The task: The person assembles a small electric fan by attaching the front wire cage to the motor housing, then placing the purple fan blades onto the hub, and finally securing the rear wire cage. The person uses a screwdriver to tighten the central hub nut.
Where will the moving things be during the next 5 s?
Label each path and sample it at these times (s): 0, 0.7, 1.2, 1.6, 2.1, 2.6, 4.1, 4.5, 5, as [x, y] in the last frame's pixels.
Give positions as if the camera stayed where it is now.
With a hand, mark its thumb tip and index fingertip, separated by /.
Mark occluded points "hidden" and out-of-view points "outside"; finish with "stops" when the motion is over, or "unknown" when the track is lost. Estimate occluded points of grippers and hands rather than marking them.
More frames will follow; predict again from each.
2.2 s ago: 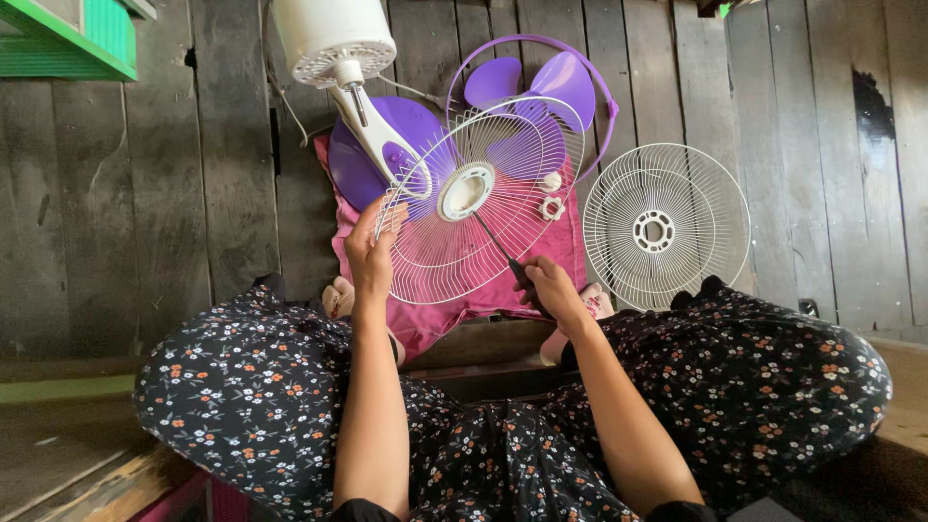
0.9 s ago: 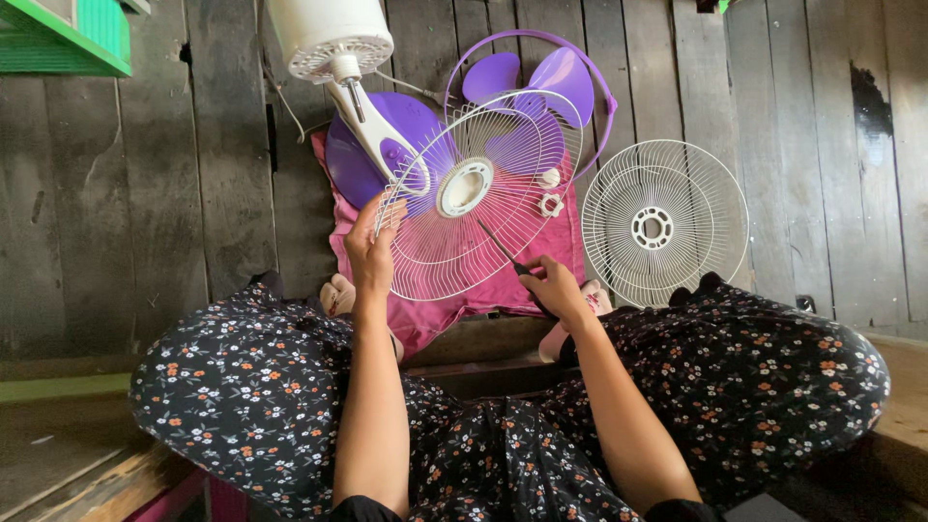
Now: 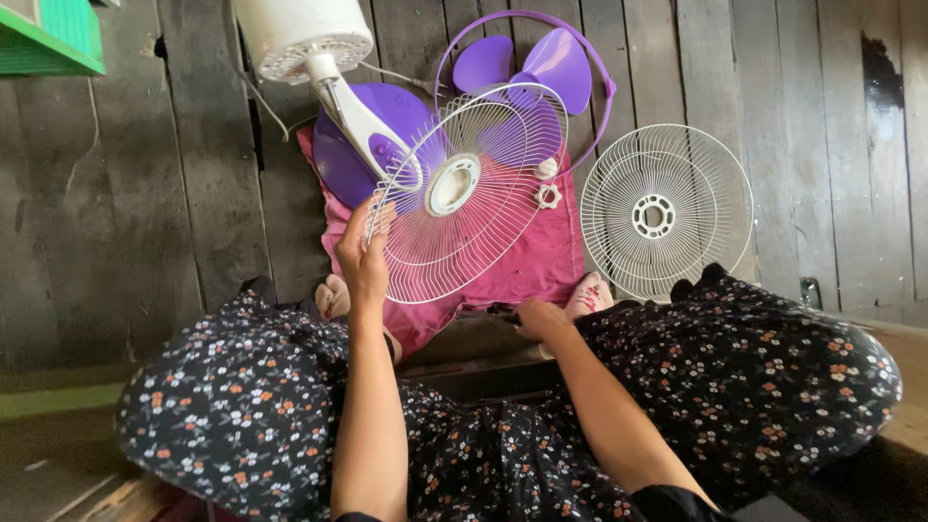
white wire front fan cage: [461, 190] [461, 161] [456, 163] [453, 160] [444, 154] [431, 153] [482, 179] stops
black-handled screwdriver: [500, 312] [488, 313] [505, 269] [516, 252] [509, 230] [486, 228] [542, 223] stops
round white cage center cap: [451, 186] [453, 155] [450, 157] [447, 155] [437, 148] [426, 147] [479, 179] stops
left hand: [380, 232]/[376, 195] [383, 216]/[379, 181] [380, 218]/[376, 186] [378, 218]/[371, 185] [372, 216]/[362, 182] [366, 219]/[352, 183] [386, 214]/[389, 182] stops
right hand: [520, 331]/[520, 319] [503, 320]/[496, 314] [524, 277]/[518, 272] [519, 260]/[524, 250] [513, 232]/[514, 228] [495, 238]/[487, 227] [548, 242]/[547, 238] stops

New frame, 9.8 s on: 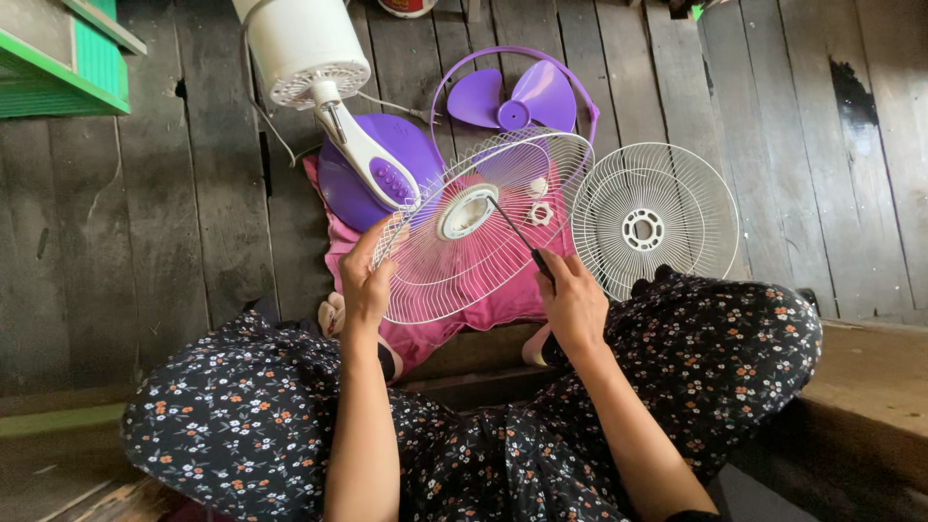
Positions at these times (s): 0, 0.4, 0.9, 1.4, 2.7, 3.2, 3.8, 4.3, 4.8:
white wire front fan cage: [474, 219] [471, 219] [467, 217] [466, 218] [461, 225] [459, 227] stops
black-handled screwdriver: [534, 252] [521, 255] [515, 250] [520, 251] [508, 254] [503, 257] stops
right hand: [532, 274]/[536, 252] [547, 267]/[528, 264] [541, 260]/[523, 265] [518, 276]/[529, 258] [523, 266]/[518, 267] [519, 267]/[507, 274] stops

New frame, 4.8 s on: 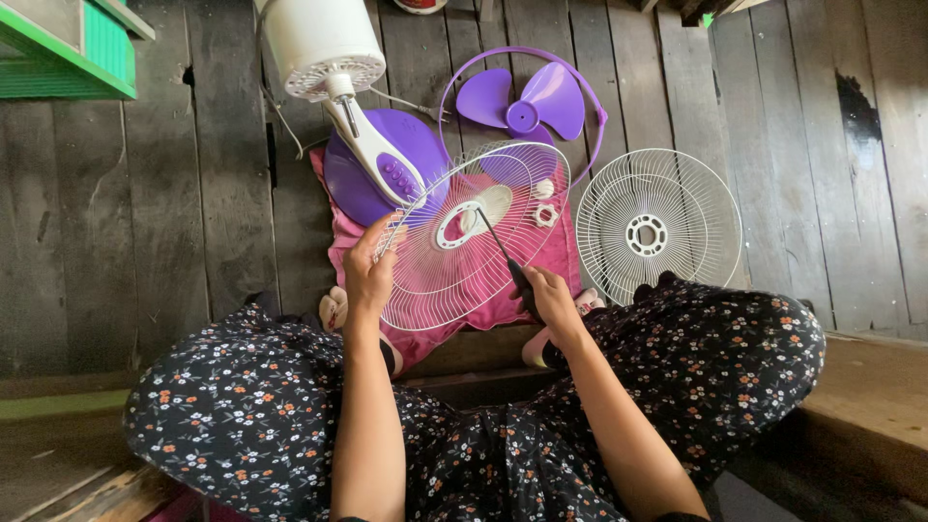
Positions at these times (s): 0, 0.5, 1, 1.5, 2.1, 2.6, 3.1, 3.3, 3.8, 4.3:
round white cage center cap: [486, 209] [491, 204] [485, 216] [483, 219] [482, 221] [481, 218] [464, 211] stops
left hand: [389, 250]/[394, 214] [390, 251]/[396, 214] [392, 252]/[398, 215] [394, 253]/[399, 216] [394, 253]/[397, 216] [393, 253]/[398, 217] [392, 253]/[398, 218] [394, 252]/[398, 218] [409, 247]/[413, 215] [411, 248]/[413, 216]
right hand: [527, 269]/[514, 276] [513, 281]/[522, 269] [516, 284]/[523, 272] [517, 283]/[522, 276] [526, 276]/[515, 282] [516, 284]/[511, 285] [515, 279]/[519, 279] [516, 280]/[519, 280] stops

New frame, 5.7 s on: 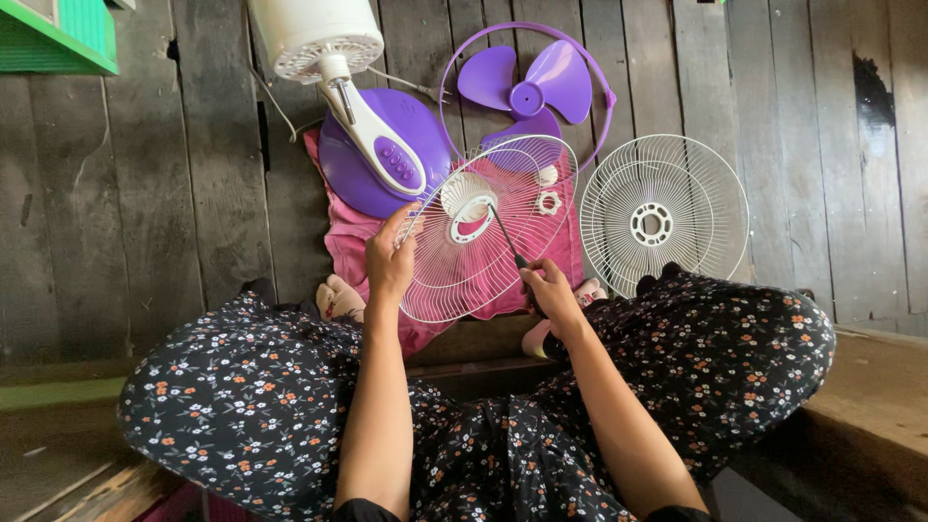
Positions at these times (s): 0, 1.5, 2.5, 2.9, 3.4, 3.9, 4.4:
white wire front fan cage: [477, 225] [471, 208] [468, 199] [457, 193] [457, 180] [461, 169] [477, 178]
black-handled screwdriver: [518, 257] [532, 264] [546, 259] [517, 273] [501, 276] stops
left hand: [408, 235]/[411, 201] [403, 232]/[403, 198] [396, 228]/[392, 193] [385, 228]/[379, 198] [379, 228]/[373, 198] [376, 228]/[369, 199] [391, 228]/[385, 195]
right hand: [523, 271]/[524, 271] [532, 269]/[533, 273] [545, 264]/[546, 266] [517, 287]/[526, 273] [503, 306]/[489, 280] [492, 302]/[482, 280] [568, 221]/[553, 223]

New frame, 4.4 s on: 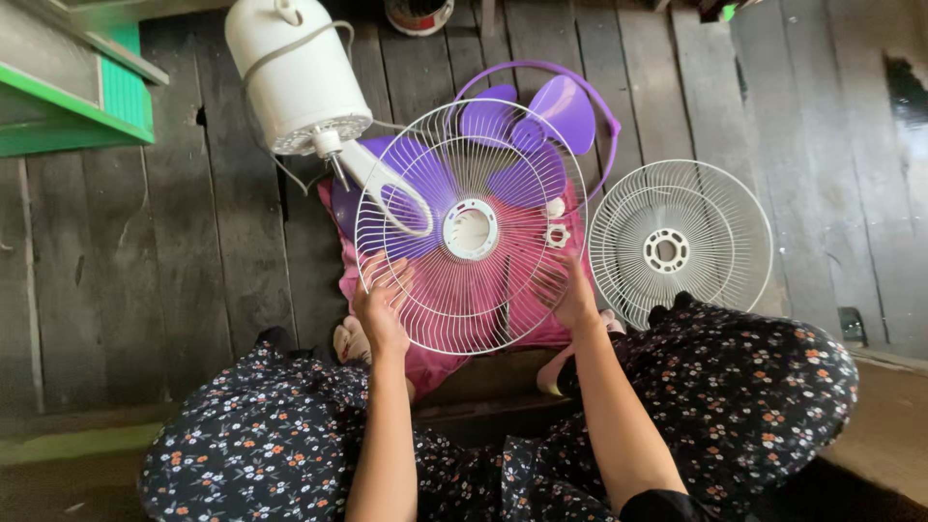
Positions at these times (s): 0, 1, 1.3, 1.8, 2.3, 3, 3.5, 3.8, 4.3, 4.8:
white wire front fan cage: [470, 228] [564, 178] [617, 136] [671, 113] [682, 99] [659, 98] stops
left hand: [388, 286]/[382, 253] [495, 242]/[479, 228] [574, 209]/[560, 202] [566, 205]/[569, 206] [511, 237]/[514, 236] [424, 239]/[420, 229] [296, 153]/[263, 131] [332, 85]/[259, 5] [341, 63]/outside [324, 47]/outside
right hand: [568, 258]/[554, 260] [640, 240]/[637, 238] [679, 204]/[679, 203] [713, 170]/[703, 179] [712, 154]/[703, 165] [654, 173]/[659, 168] [428, 170]/[426, 161] [333, 147]/[376, 66] [321, 139]/[359, 64] [308, 130]/[352, 52]

